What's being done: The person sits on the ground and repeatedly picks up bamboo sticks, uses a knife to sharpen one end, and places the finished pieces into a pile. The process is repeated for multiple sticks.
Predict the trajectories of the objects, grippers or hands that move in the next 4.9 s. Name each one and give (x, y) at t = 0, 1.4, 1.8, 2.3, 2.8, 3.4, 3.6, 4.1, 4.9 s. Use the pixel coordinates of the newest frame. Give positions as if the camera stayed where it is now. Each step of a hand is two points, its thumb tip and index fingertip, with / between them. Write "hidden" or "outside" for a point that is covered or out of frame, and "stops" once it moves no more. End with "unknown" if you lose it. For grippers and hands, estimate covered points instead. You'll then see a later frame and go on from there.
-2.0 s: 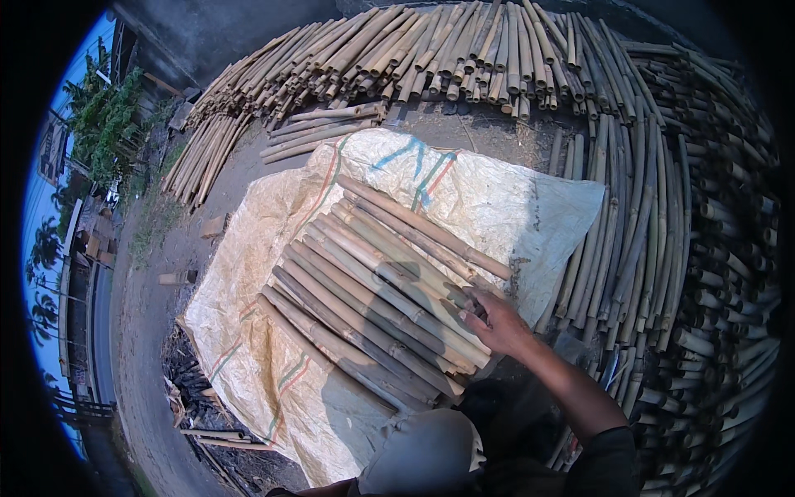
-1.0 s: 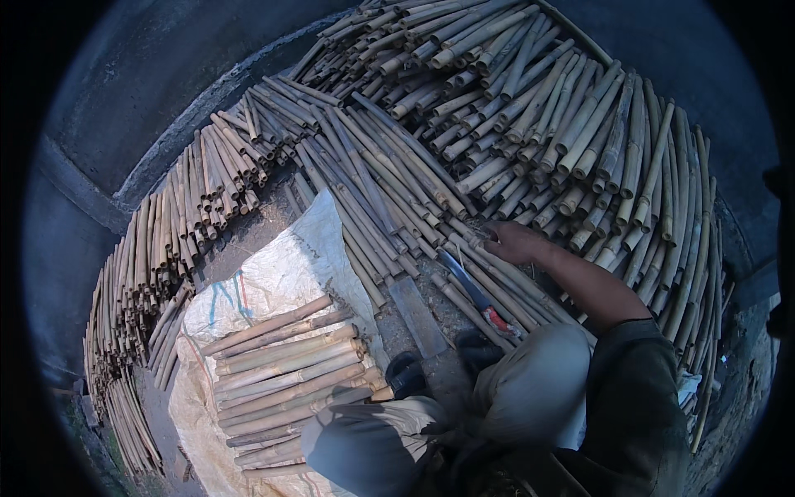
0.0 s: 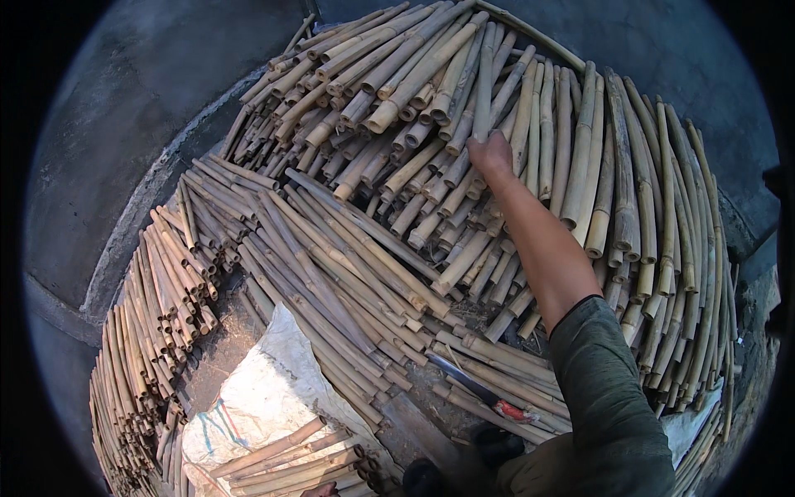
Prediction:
knife with red handle: (475, 388) (464, 379) (476, 374) (449, 394) (374, 433) (362, 443) (356, 445) (348, 436) (378, 424)
grey-brown bamboo stick: (484, 82) (340, 479) outside outside outside outside stops
left hand: outside/(333, 488) (281, 493)/(270, 479) unknown
right hand: (469, 139)/(482, 138) (465, 403)/(480, 387) (506, 404)/(513, 388) (464, 425)/(479, 411) (415, 475)/(419, 463) (400, 477)/(409, 468) (397, 486)/(406, 474) (399, 485)/(408, 473) (417, 465)/(425, 457)

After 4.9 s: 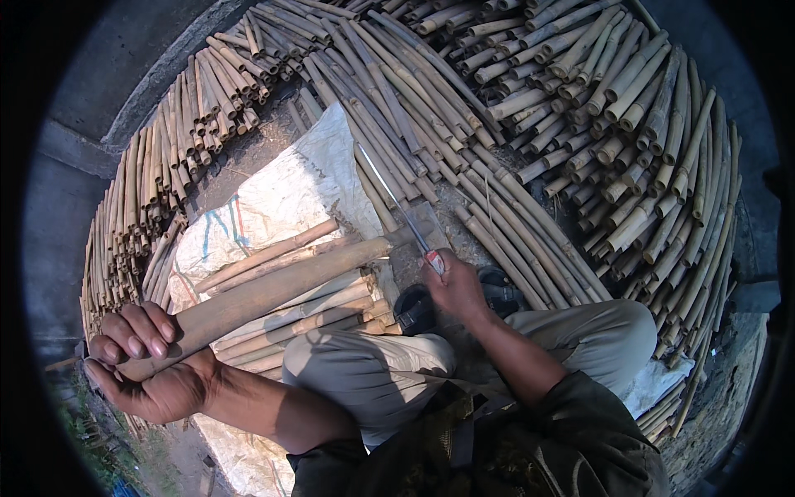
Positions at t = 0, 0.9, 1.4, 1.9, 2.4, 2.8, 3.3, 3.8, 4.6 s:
knife with red handle: (402, 214) (387, 222) (388, 221) (385, 200) (396, 222) (408, 225) (410, 220) (388, 231) (398, 235)
grey-brown bamboo stick: (271, 292) (290, 295) (290, 291) (290, 299) (293, 300) (287, 303) (287, 305) (285, 308) (287, 316)
left hand: (89, 365)/(118, 354) (93, 393)/(114, 370) (88, 363)/(118, 363) (88, 383)/(120, 373) (83, 355)/(123, 383) (89, 382)/(124, 375) (86, 349)/(125, 376) (89, 379)/(125, 379) (85, 370)/(134, 398)
right hand: (427, 269)/(435, 268) (415, 270)/(424, 269) (410, 272)/(422, 270) (420, 270)/(427, 268) (421, 268)/(430, 266) (426, 274)/(436, 269) (432, 273)/(441, 273) (425, 278)/(435, 275) (428, 284)/(439, 278)

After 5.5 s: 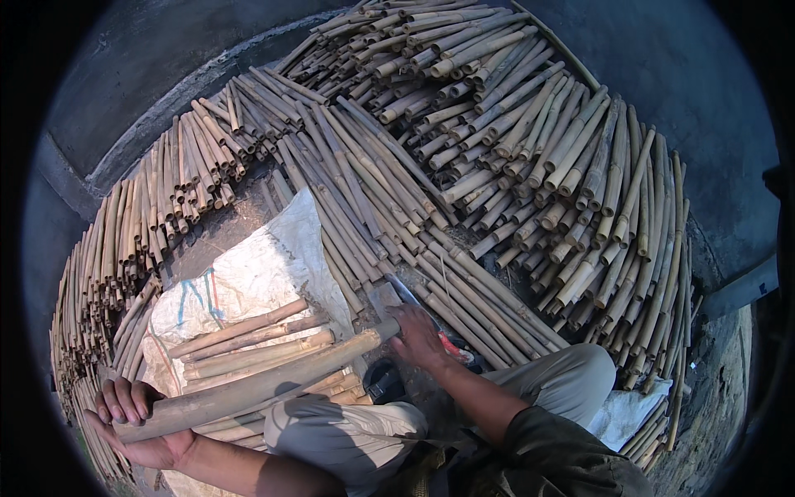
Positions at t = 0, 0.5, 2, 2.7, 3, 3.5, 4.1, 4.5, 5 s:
knife with red handle: (422, 317) (422, 317) (422, 317) (422, 317) (422, 316) (421, 314) (425, 330) (399, 305) (414, 316)
grey-brown bamboo stick: (267, 385) (261, 347) hidden hidden hidden hidden hidden hidden hidden
tan bamboo stick with knot: (487, 48) hidden (456, 40) (481, 127) (424, 191) (282, 282) (244, 345) (260, 339) (250, 334)
left hand: (86, 409)/(100, 401) (310, 273)/(291, 249) (285, 292)/(282, 274) (342, 304)/(322, 265) (311, 274)/(299, 257) (131, 304)/(154, 299) (89, 376)/(109, 358) (95, 352)/(108, 334) (113, 325)/(125, 330)
right hand: (391, 342)/(392, 309) (366, 358)/(367, 341) (446, 64)/(445, 73) (410, 208)/(394, 219) (371, 270)/(365, 279) (448, 357)/(456, 337) (426, 345)/(427, 352) (422, 354)/(427, 344) (416, 350)/(423, 343)

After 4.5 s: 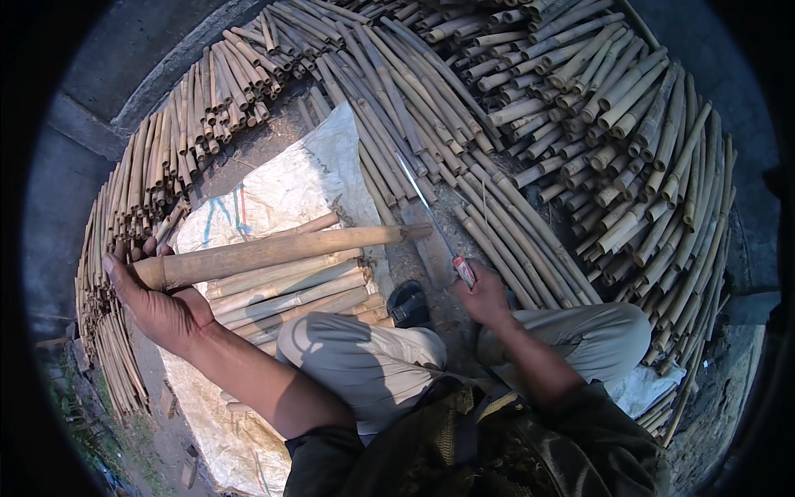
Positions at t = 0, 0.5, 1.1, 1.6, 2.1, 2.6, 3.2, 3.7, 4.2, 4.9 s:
knife with red handle: (435, 224) (449, 239) (434, 212) (396, 201) (420, 238) (411, 239) (393, 231) (410, 236) (420, 230) (428, 231)
tan bamboo stick with knot: (283, 250) (275, 239) (280, 239) (279, 241) (281, 242) (284, 269) (285, 281) (282, 279) (288, 284) (301, 285)
left hand: (99, 265)/(118, 248) (117, 229)/(131, 236) (118, 234)/(133, 236) (122, 235)/(136, 239) (118, 254)/(133, 246) (98, 303)/(117, 278) (98, 320)/(112, 276) (103, 312)/(117, 293) (95, 320)/(118, 306) (94, 355)/(120, 334)
right hand: (453, 278)/(459, 268) (446, 274)/(455, 269) (444, 265)/(450, 260) (426, 264)/(431, 255) (439, 276)/(447, 272) (428, 273)/(436, 270) (427, 275)/(436, 272) (428, 273)/(439, 272) (432, 270)/(442, 269) (435, 270)/(445, 268)

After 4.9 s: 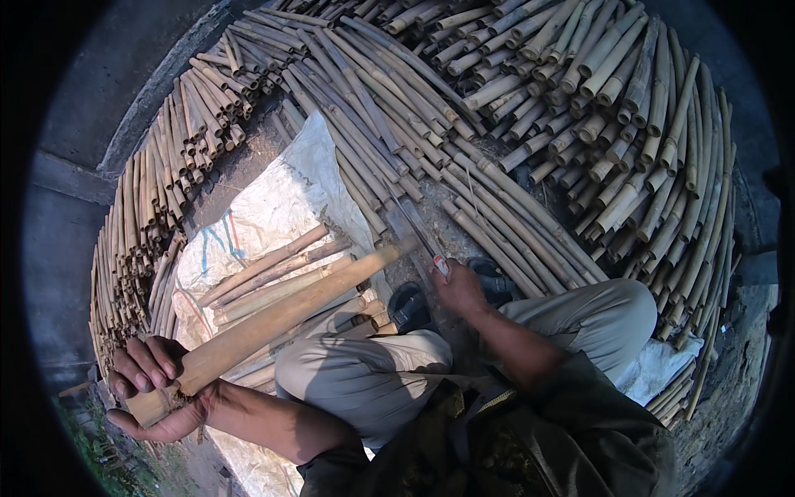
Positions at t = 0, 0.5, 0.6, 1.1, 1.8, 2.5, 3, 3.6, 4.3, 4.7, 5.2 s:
knife with red handle: (417, 231) (401, 226) (387, 228) (410, 238) (397, 233) (401, 226) (429, 236) hidden hidden hidden (448, 221)
tan bamboo stick with knot: (280, 318) (282, 319) (281, 317) (277, 317) (284, 315) (278, 312) (278, 302) (268, 310) (201, 355) (192, 317) hidden
left hand: (109, 412)/(126, 391) (115, 423)/(131, 399) (115, 426)/(130, 398) (99, 385)/(135, 403) (102, 386)/(139, 404) (100, 379)/(134, 393) (102, 374)/(129, 372) (125, 337)/(119, 304) (255, 228)/(259, 207) (302, 235)/(298, 214) (262, 263)/(263, 243)
right hand: (428, 271)/(440, 267) (426, 274)/(433, 270) (420, 278)/(428, 273) (427, 275)/(435, 272) (425, 278)/(435, 273) (428, 279)/(435, 275) (443, 277)/(453, 273) (428, 263)/(427, 250) (333, 285)/(322, 269) (357, 242)/(354, 228) (455, 64)/(468, 64)

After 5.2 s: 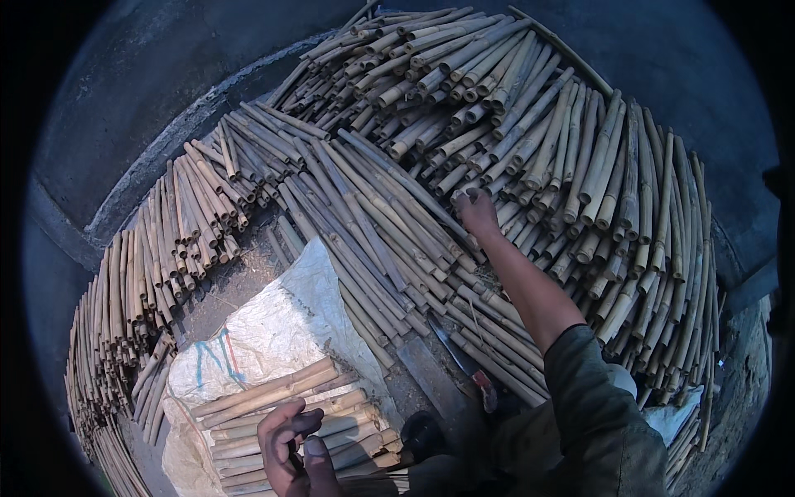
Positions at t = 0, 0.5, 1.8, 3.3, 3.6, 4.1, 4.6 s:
knife with red handle: (462, 363) (462, 363) (462, 363) (424, 375) (419, 370) (434, 372) (438, 363)
yellowish bamboo stick: (507, 68) (514, 68) (310, 454) (300, 471) (306, 466) (302, 466) (308, 458)
left hand: (312, 439)/(309, 419) (311, 419)/(307, 392) (152, 456)/(157, 430) outside/(162, 477) outside/(163, 475) outside/(163, 477) outside/(164, 475)
right hand: (457, 194)/(467, 191) (487, 112)/(497, 97) (456, 401)/(458, 370) (440, 399)/(449, 394) (444, 398)/(450, 394) (446, 397)/(454, 393) (452, 392)/(460, 389)

